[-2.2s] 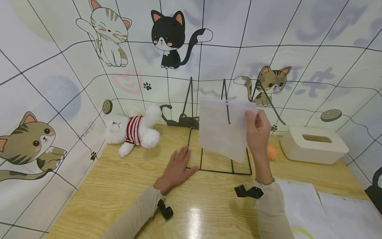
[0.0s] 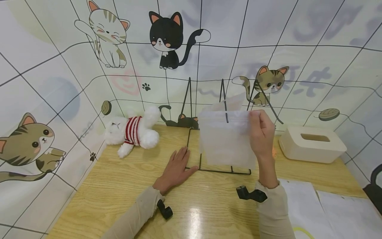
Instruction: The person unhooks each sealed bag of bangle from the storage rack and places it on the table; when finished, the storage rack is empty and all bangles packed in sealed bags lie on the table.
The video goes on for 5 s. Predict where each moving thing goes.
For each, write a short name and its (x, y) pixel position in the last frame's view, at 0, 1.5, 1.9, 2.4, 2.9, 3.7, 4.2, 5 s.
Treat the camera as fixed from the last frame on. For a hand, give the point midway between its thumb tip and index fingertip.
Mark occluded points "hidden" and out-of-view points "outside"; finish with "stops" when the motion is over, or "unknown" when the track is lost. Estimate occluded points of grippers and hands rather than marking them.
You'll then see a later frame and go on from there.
sealed bag with pale blue-white bangle: (227, 139) (232, 145) (232, 146) (227, 146) (216, 159) (218, 196) (220, 204) (232, 210)
right hand: (253, 116) (257, 120) (257, 120) (250, 122) (235, 135) (237, 160) (241, 168) (252, 180)

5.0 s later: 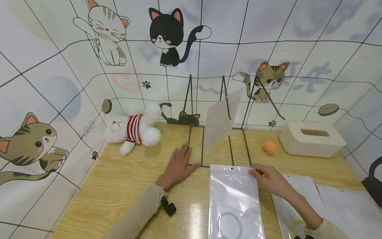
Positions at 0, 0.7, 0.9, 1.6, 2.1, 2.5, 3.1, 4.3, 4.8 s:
sealed bag with pale blue-white bangle: (235, 204) (244, 205) (247, 205) stops
right hand: (254, 175) (258, 176) (260, 176) (263, 178) (261, 176) (260, 178) (260, 174) (259, 156) (250, 120)

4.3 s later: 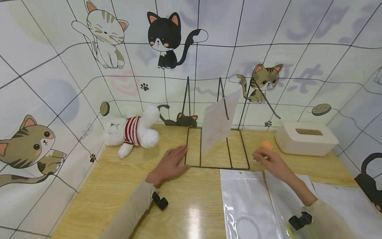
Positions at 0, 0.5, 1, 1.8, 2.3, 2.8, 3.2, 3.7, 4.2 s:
sealed bag with pink bangle: (218, 121) (218, 121) (219, 122) (220, 124) (223, 124) (225, 128) (225, 132) (226, 137) (227, 145)
right hand: (256, 156) (247, 120) (239, 98) (244, 103) (247, 107) (246, 112) (248, 115) (250, 121) (252, 128)

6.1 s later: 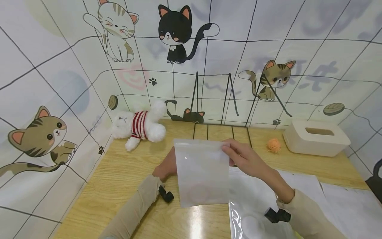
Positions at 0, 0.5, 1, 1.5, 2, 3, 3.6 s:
sealed bag with pink bangle: (203, 173) (205, 178) (205, 193) (202, 202) (203, 207) stops
right hand: (224, 151) (225, 154) (226, 165) (227, 175) (228, 182) (223, 179) unknown

